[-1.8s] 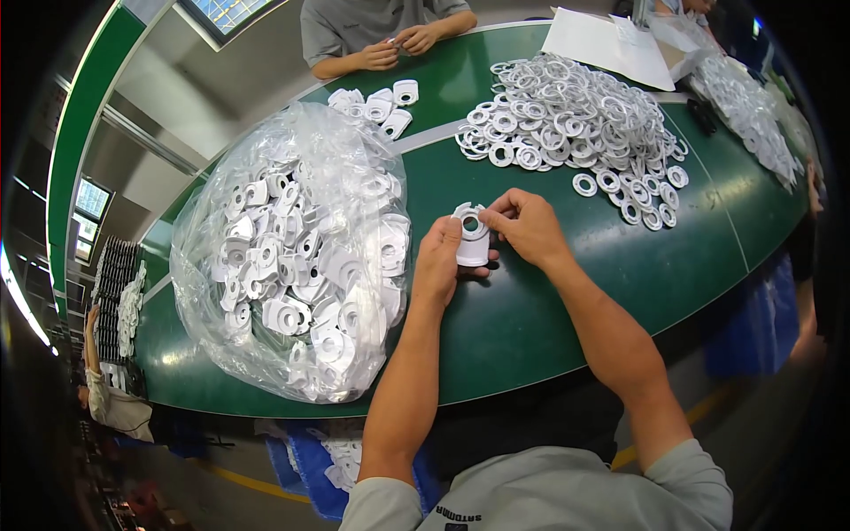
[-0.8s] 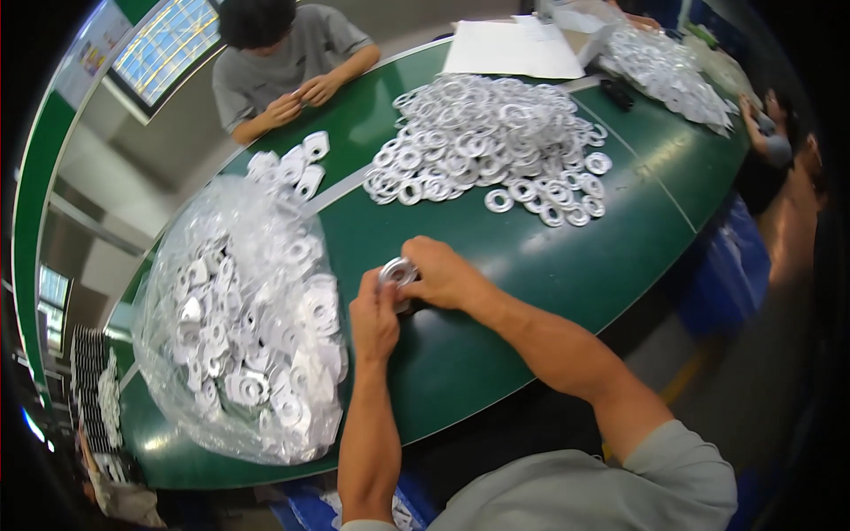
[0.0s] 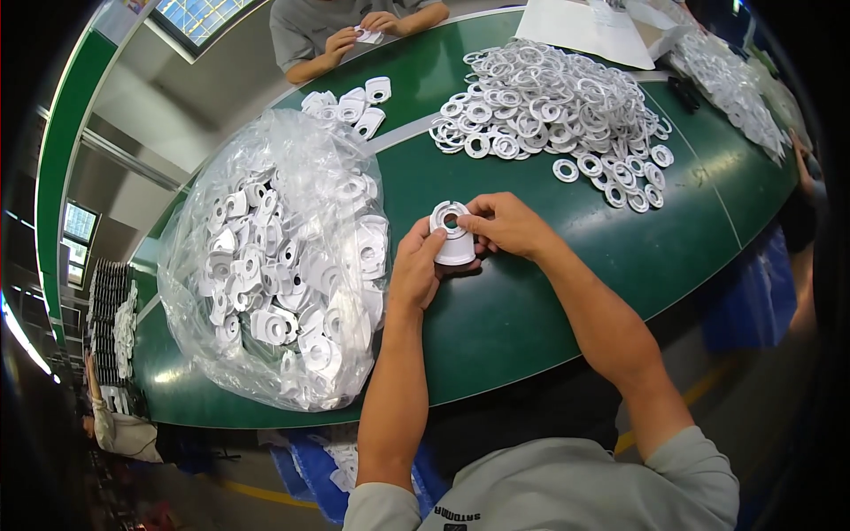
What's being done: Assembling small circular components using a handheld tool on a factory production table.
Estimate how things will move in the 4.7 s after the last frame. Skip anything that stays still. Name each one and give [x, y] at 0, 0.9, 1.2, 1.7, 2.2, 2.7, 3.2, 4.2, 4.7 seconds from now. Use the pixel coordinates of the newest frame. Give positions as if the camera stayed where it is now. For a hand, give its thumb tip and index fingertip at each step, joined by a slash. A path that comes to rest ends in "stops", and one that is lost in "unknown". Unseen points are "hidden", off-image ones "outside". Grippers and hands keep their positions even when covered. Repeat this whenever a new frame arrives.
white plastic plate with round hole: [453, 236] [457, 236] [457, 235] [459, 234] [461, 235] [461, 235] [445, 233] [426, 241] [429, 253]
thin white C-shaped clip: [450, 220] [453, 220] [454, 219] [456, 219] [459, 221] [459, 219] [444, 217] [431, 231] hidden
left hand: [442, 229]/[455, 215] [442, 220]/[458, 217] [442, 220]/[457, 218] [444, 220]/[457, 219] [446, 220]/[461, 221] [445, 222]/[457, 217] [429, 215]/[432, 196] [427, 226]/[429, 222] [424, 239]/[426, 242]
right hand: [459, 220]/[462, 225] [465, 214]/[464, 212] [464, 217]/[464, 205] [468, 208]/[473, 205] [471, 207]/[477, 204] [462, 231]/[468, 215] [460, 232]/[462, 231] [449, 239]/[439, 211] [440, 225]/[449, 228]

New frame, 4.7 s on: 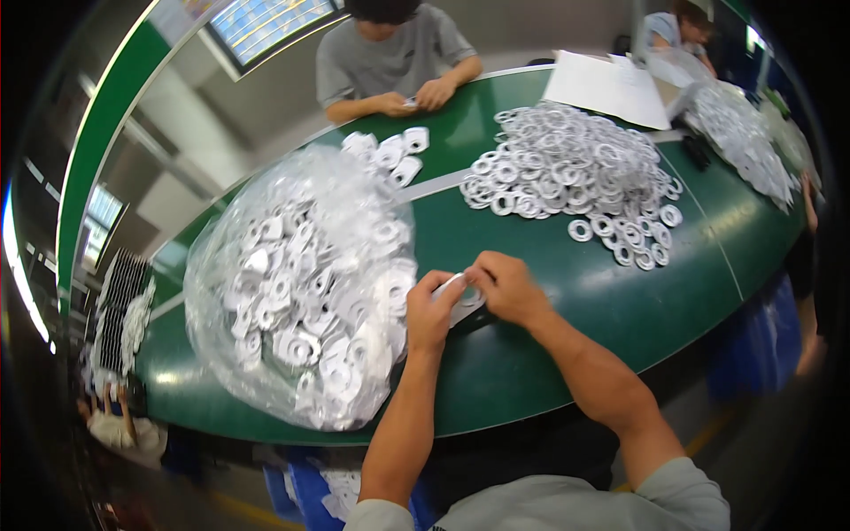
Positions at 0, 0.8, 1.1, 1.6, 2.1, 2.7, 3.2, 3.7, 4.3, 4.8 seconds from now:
white plastic plate with round hole: hidden hidden [277, 327] [476, 266] [476, 267] [489, 269] [486, 266] [490, 277] [462, 258] [466, 258]
white plastic ring: hidden hidden hidden hidden hidden [652, 211] [544, 219] [483, 260] [455, 246] [460, 246]
left hand: [455, 282]/[457, 284] [301, 349]/[275, 320] [268, 327]/[252, 312] [475, 272]/[465, 261] [476, 274]/[472, 261] [489, 275]/[484, 266] [487, 271]/[477, 248] [485, 268]/[479, 252] [452, 249]/[449, 244] [460, 249]/[455, 244]
right hand: [471, 270]/[478, 274] [527, 220]/[523, 235] [524, 220]/[524, 236] [630, 156]/[639, 159] [673, 189]/[682, 194] [647, 206]/[648, 209] [548, 203]/[543, 206] [490, 248]/[501, 235] [480, 186]/[482, 181] [485, 198]/[483, 190]

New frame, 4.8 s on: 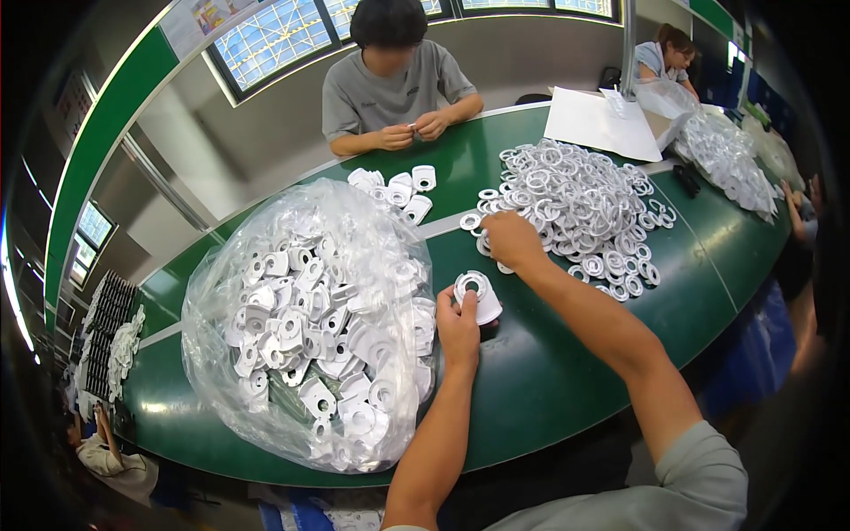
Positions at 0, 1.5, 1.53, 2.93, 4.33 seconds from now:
white plastic plate with round hole: [478, 299] [477, 299] [476, 299] [468, 297] [509, 312]
white plastic ring: [471, 287] [472, 287] [471, 288] [461, 285] [510, 300]
left hand: [472, 290]/[466, 285] [472, 291]/[465, 284] [472, 291]/[465, 285] [461, 289]/[454, 284] [498, 297]/[503, 288]
right hand: [491, 239]/[488, 231] [532, 234]/[548, 254] [529, 236]/[546, 250] [526, 289]/[535, 287] [524, 289]/[527, 292]

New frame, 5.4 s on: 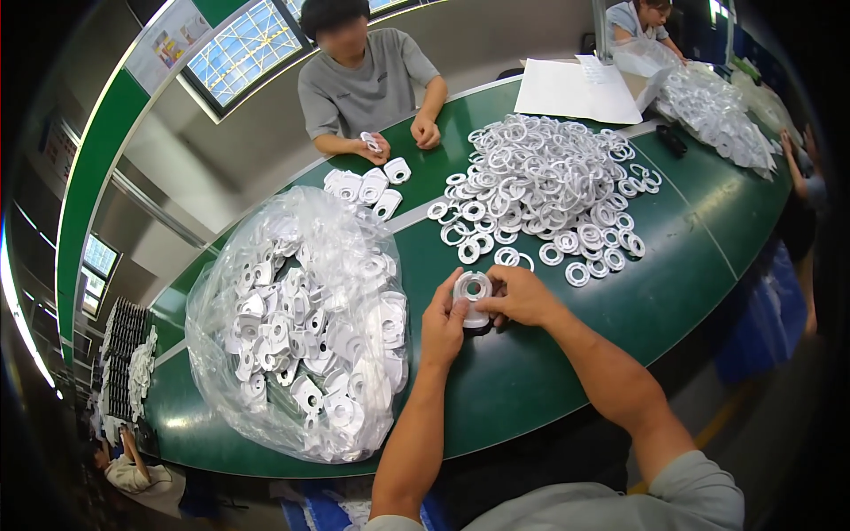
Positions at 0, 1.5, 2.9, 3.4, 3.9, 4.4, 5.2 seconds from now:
white plastic plate with round hole: [473, 300] [459, 293] [444, 416] hidden hidden hidden hidden
white plastic ring: [473, 288] [471, 288] [451, 413] hidden hidden hidden hidden
white plastic plate with round hole: [307, 394] [307, 394] [307, 394] [310, 398] [300, 368] [462, 294] [462, 307]
white plastic ring: [506, 258] [506, 258] [506, 258] [506, 258] [507, 256] [500, 249] [457, 294]
thin white C-shaped clip: [523, 263] [523, 263] [523, 263] [523, 263] [523, 263] [505, 251] [479, 291]
left hand: [467, 297]/[462, 275] [475, 301]/[446, 270] [438, 411]/[439, 393] [302, 404]/[303, 380] [322, 366]/[307, 344] [472, 309]/[445, 275] [459, 296]/[462, 286]
right hand: [480, 306]/[489, 295] [486, 295]/[484, 287] [495, 266]/[499, 273] [518, 236]/[520, 249] [506, 257]/[515, 245] [496, 260]/[498, 236] [488, 280]/[485, 275]

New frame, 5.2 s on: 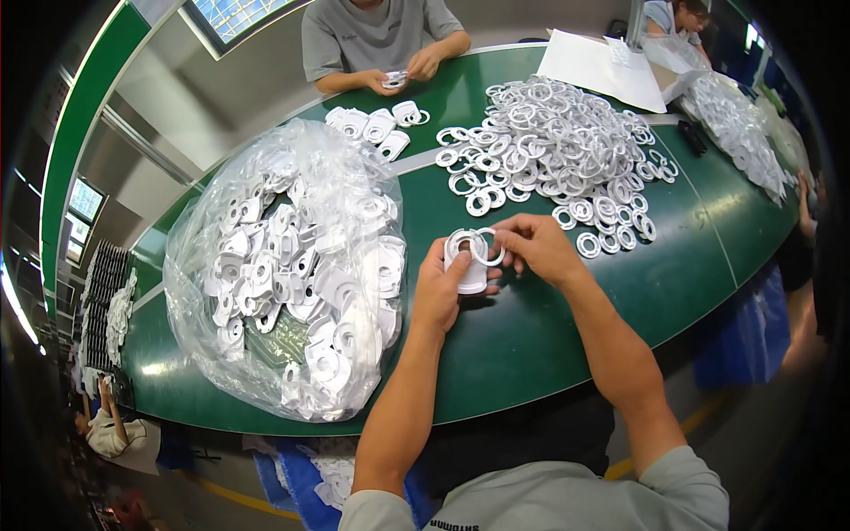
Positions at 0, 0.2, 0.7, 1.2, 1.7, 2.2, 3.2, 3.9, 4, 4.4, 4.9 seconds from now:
white plastic plate with round hole: [466, 262] [464, 260] [470, 262] [476, 263] [475, 264] [481, 259] [466, 250] [463, 271] [468, 273] [468, 281] hidden
white plastic ring: [464, 247] [463, 247] [467, 248] [476, 250] [474, 251] [481, 250] [479, 247] [471, 262] [477, 264] [472, 273] hidden
thin white C-shaped clip: [487, 247] [495, 219] [480, 231] [477, 248] [475, 250] [481, 248] [481, 246] [472, 260] [478, 262] hidden hidden
left hand: [466, 249]/[469, 240] [466, 249]/[465, 240] [448, 241]/[467, 240] [450, 240]/[473, 239] [460, 247]/[476, 240] [474, 252]/[473, 231] [472, 263]/[451, 229] [464, 262]/[461, 248] [468, 262]/[468, 251] [465, 261]/[466, 259] [312, 456]/[314, 444]
right hand: [498, 236]/[493, 232] [512, 215]/[509, 216] [498, 228]/[493, 226] [493, 238]/[495, 244] [486, 247]/[494, 244] [479, 267]/[495, 248] [492, 257]/[490, 250] [484, 252]/[477, 240] [486, 248]/[485, 246] [475, 257]/[489, 260] [505, 218]/[505, 236]

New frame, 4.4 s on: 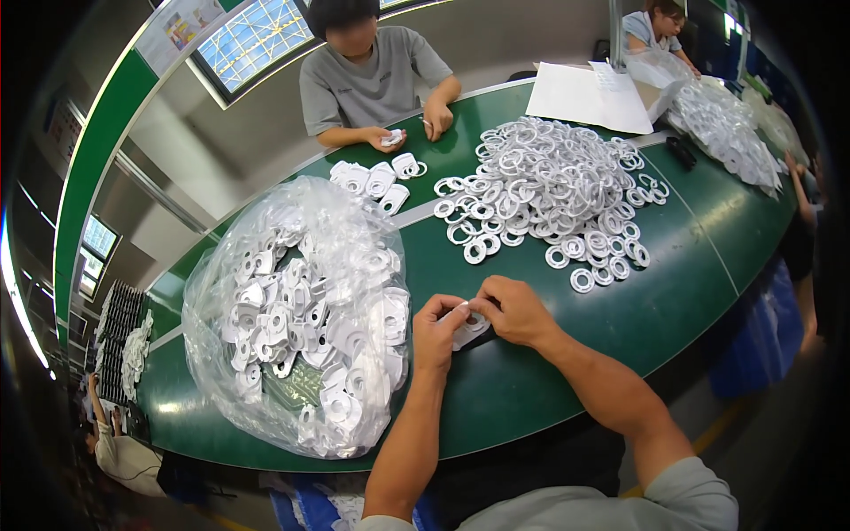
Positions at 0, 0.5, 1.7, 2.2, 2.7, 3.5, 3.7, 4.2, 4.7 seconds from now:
white plastic plate with round hole: hidden hidden [313, 328] [372, 300] [458, 293] [460, 293] [462, 293] [464, 293] hidden
left hand: [467, 306]/[468, 304] [328, 488]/[330, 477] [316, 330]/[302, 326] [367, 314]/[344, 291] [480, 298]/[450, 274] [446, 285]/[458, 283] stops
right hand: [475, 303]/[488, 305] [501, 264]/[503, 280] [520, 248]/[524, 262] [601, 199]/[605, 196] [548, 220]/[558, 191] [571, 234]/[581, 226] [580, 215]/[584, 214] [551, 253]/[558, 248] [555, 241]/[559, 228]

